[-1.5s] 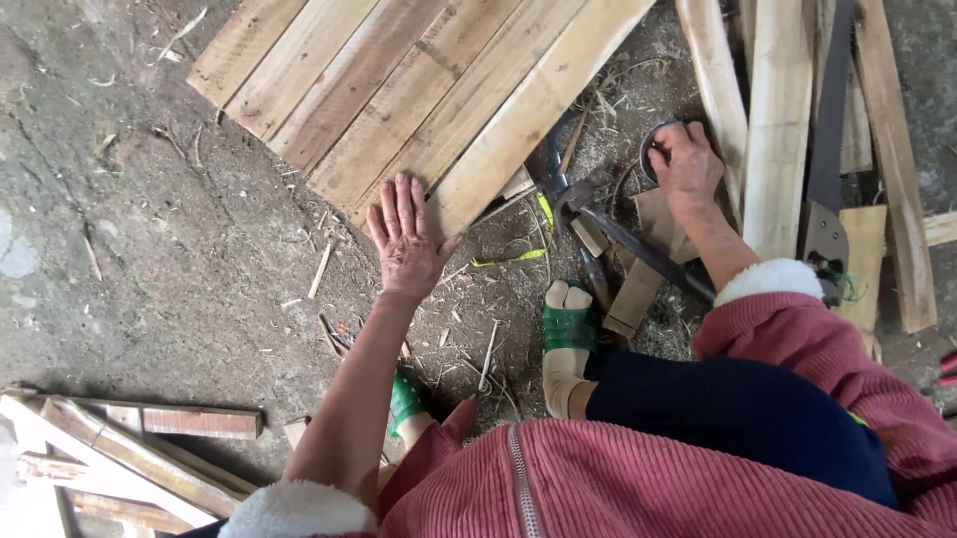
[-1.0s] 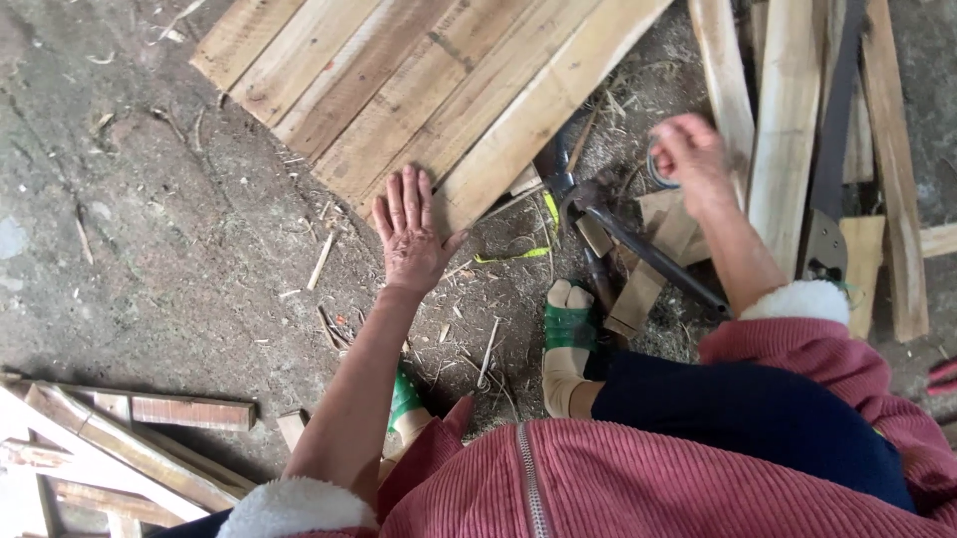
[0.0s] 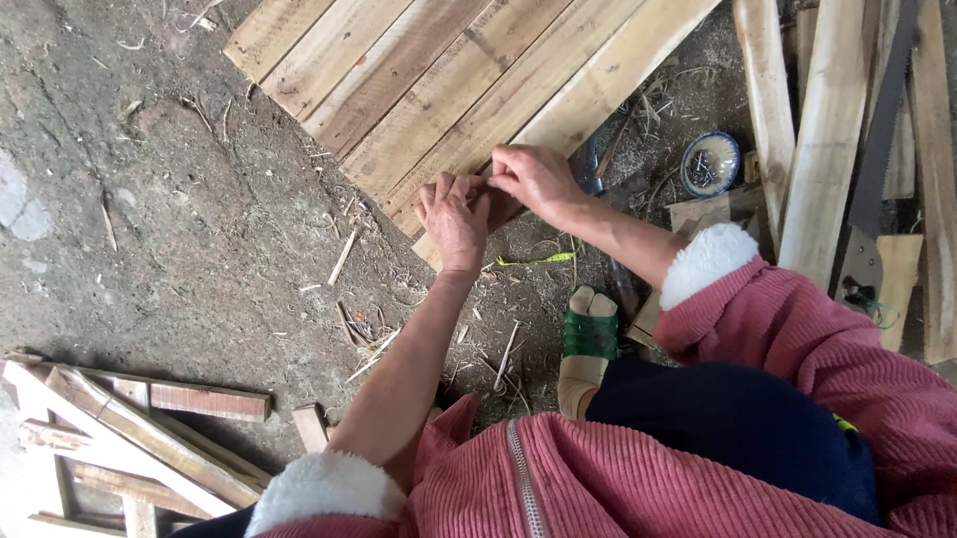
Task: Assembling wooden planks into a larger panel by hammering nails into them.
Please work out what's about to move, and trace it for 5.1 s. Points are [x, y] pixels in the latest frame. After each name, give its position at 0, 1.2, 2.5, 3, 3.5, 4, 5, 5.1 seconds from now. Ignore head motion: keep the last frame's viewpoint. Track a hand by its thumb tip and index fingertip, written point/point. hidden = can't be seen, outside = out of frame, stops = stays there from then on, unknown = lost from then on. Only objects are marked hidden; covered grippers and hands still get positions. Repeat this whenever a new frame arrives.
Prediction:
claw hammer: [651, 244] [651, 244] [639, 227] [545, 208] [539, 196] [532, 199] [533, 200] [526, 196]
left hand: [492, 200]/[482, 189] [488, 190]/[481, 182] [488, 190]/[486, 186] [491, 190]/[484, 188] [489, 191]/[482, 188] [491, 195]/[481, 188] [493, 234]/[439, 170] [493, 233]/[438, 168]
right hand: [494, 182]/[501, 178] [489, 177]/[491, 175] [644, 252]/[662, 236] [551, 243]/[562, 217] [546, 232]/[558, 200] [545, 230]/[555, 202] stops

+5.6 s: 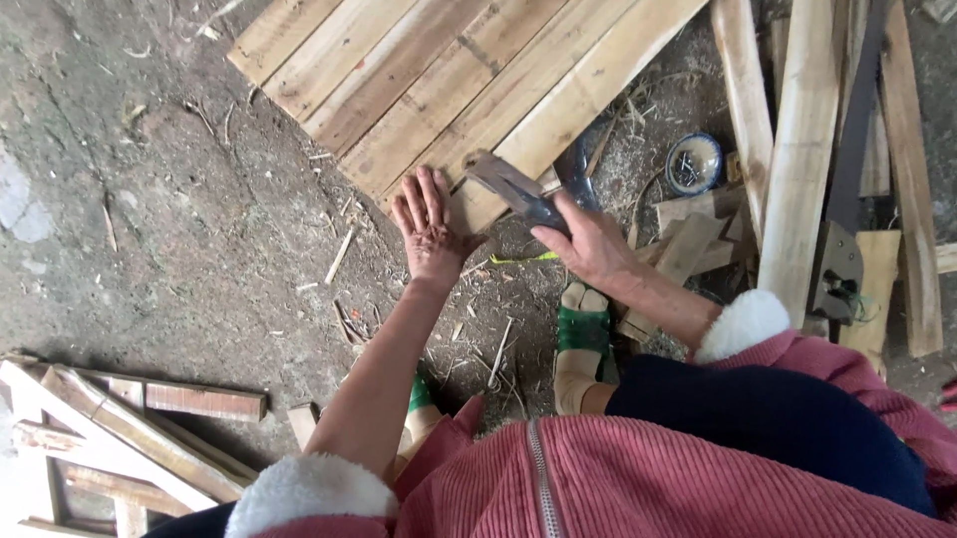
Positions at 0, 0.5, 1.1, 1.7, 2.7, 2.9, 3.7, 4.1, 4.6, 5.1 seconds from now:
wooden plank panel: [473, 78] [473, 78] [473, 78] [473, 78] [460, 66] [438, 47] [469, 52] [474, 45] [471, 44] [468, 51]
claw hammer: [519, 194] [523, 186] [521, 203] [542, 183] [610, 214] [590, 211] [463, 190] [462, 186] [464, 182] [467, 181]
left hand: [489, 236]/[437, 171] [490, 234]/[438, 169] [490, 236]/[439, 168] [491, 238]/[438, 166] [378, 196]/[401, 206] [320, 185]/[340, 193] [340, 191]/[352, 198] stops
right hand: [534, 228]/[543, 208] [533, 224]/[543, 197] [541, 239]/[551, 204] [548, 225]/[558, 190] [604, 240]/[616, 238] [589, 238]/[600, 239] [478, 217]/[492, 206] [479, 208]/[493, 200] stops

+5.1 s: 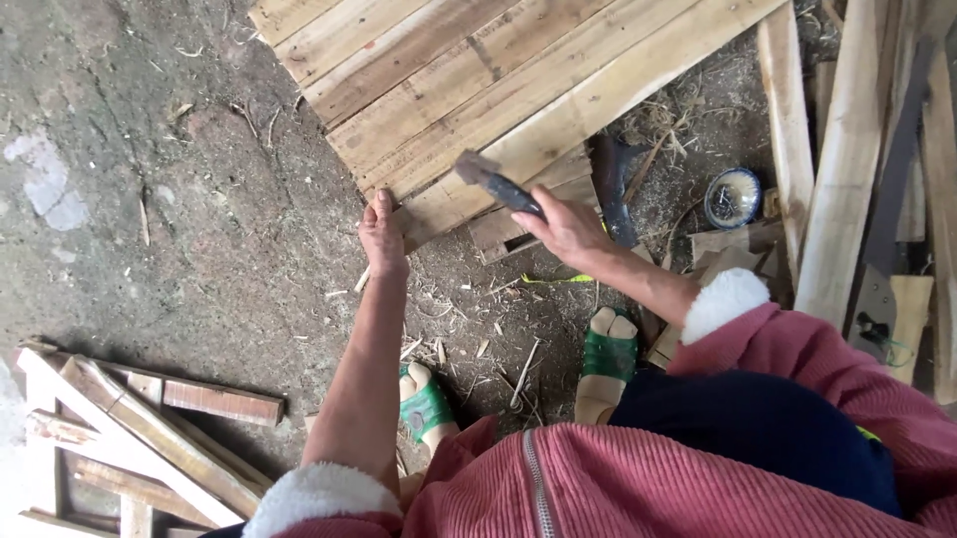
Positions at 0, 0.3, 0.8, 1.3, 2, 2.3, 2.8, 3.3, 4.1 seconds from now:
wooden plank panel: [510, 63] [509, 63] [516, 53] [514, 56] [505, 63] [484, 60] [513, 55] stops
claw hammer: [502, 187] [617, 210] [664, 255] [678, 236] stops
left hand: [379, 193]/[390, 200] [378, 189]/[390, 196] [377, 189]/[395, 200] [375, 234]/[417, 205] [398, 221]/[419, 207] [398, 218]/[419, 204] [394, 223]/[412, 207] [357, 182]/[417, 182] [375, 179]/[426, 167]
right hand: [517, 211]/[529, 207] [612, 243]/[628, 229] [671, 280]/[695, 267] [552, 231]/[545, 181] [550, 215]/[532, 186] [555, 218]/[532, 187] [566, 220]/[554, 180] [577, 193]/[605, 146] [555, 212]/[614, 140]

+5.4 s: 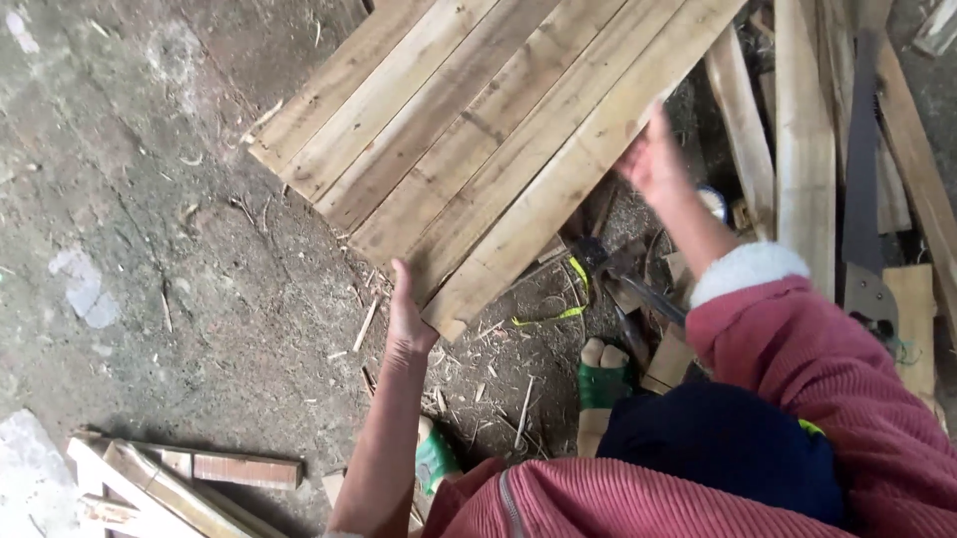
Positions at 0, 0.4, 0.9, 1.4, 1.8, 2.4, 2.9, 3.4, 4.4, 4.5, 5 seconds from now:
wooden plank panel: [493, 127] [509, 127] [390, 159] [207, 336] [245, 337] [264, 338] [299, 320] [289, 336] [253, 307] [276, 293] [251, 306]
left hand: [385, 249]/[425, 247] [422, 267]/[437, 256] [261, 313]/[296, 286] outside/[182, 517] [263, 536]/[287, 522] [327, 520]/[339, 530] [180, 413]/[184, 422] [158, 406]/[170, 424] [229, 404]/[204, 409] [243, 404]/[223, 412] [232, 413]/[235, 418]
right hand: [663, 97]/[632, 116] [651, 87]/[641, 94] [600, 72]/[589, 67] [310, 209]/[329, 213] [323, 294]/[332, 285] [372, 347]/[388, 336] [392, 346]/[404, 334] [371, 338]/[378, 337] [343, 269]/[338, 236] [353, 293]/[349, 255] [390, 331]/[397, 292]

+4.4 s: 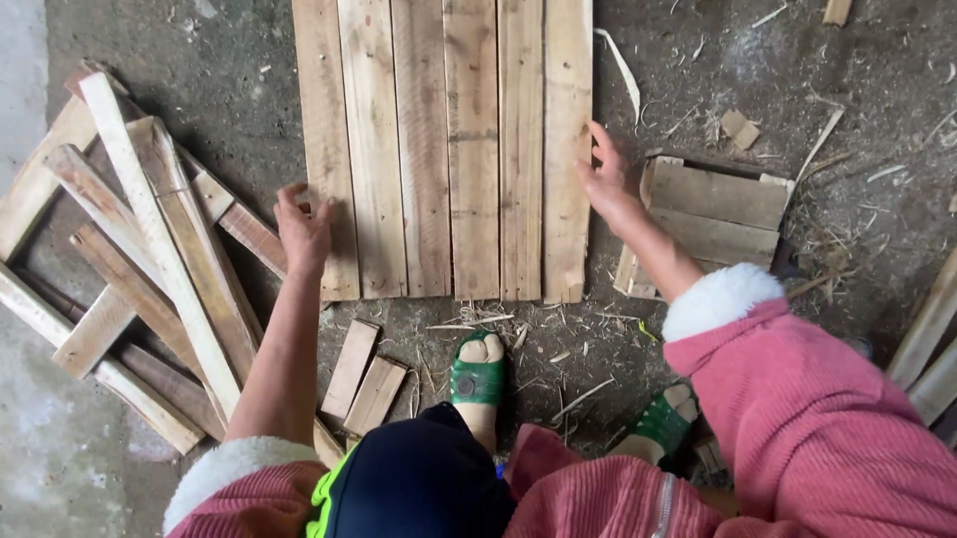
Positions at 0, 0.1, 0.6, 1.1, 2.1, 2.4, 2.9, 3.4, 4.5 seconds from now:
wooden plank panel: [446, 127] [451, 123] [450, 126] [526, 155] [623, 177] [639, 168] [667, 177] [643, 131] [760, 130]
claw hammer: [781, 398] [781, 398] [781, 398] [781, 398] [781, 398] [781, 398] [781, 398] [781, 398] [801, 391]
left hand: [334, 202]/[303, 187] [345, 210]/[314, 201] [339, 215]/[327, 217] [405, 258]/[404, 251] [601, 316]/[606, 316] [621, 315]/[618, 310] [666, 321]/[659, 317] [717, 315]/[696, 339] [727, 310]/[757, 292]
right hand: [578, 166]/[593, 128] [578, 200]/[599, 160] [577, 260]/[602, 226] [718, 208]/[715, 198] [743, 406]/[717, 389] [727, 392]/[706, 391] [798, 374]/[790, 344] [826, 344]/[838, 325] [788, 407]/[815, 379]

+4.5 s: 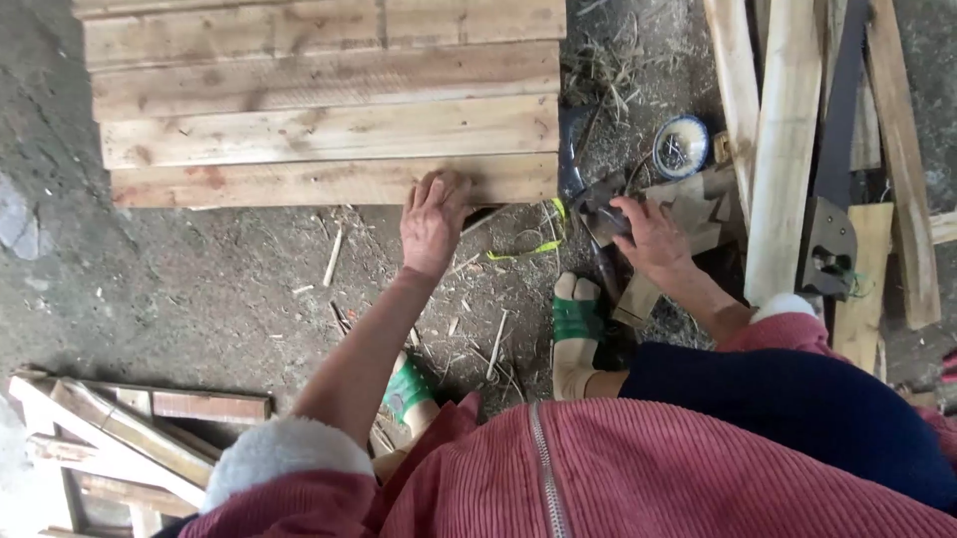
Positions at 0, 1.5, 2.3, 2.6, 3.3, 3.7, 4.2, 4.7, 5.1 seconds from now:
wooden plank panel: [329, 82] [351, 59] [347, 42] [342, 47] [335, 116] [339, 111] stops
left hand: [469, 209]/[469, 182] [480, 157]/[479, 144] [277, 179]/[270, 161] [263, 178]/[288, 174] [307, 264]/[314, 256] [316, 256]/[328, 260] [414, 167]/[409, 163] [513, 99]/[525, 57] [505, 162]/[505, 120]
right hand: [618, 240]/[615, 202] [567, 137]/[571, 144] [576, 80]/[594, 68] [566, 65]/[564, 70] [549, 65]/[545, 67] [540, 69]/[542, 84] [689, 93]/[687, 114] [680, 153]/[691, 145] [685, 149]/[694, 150]

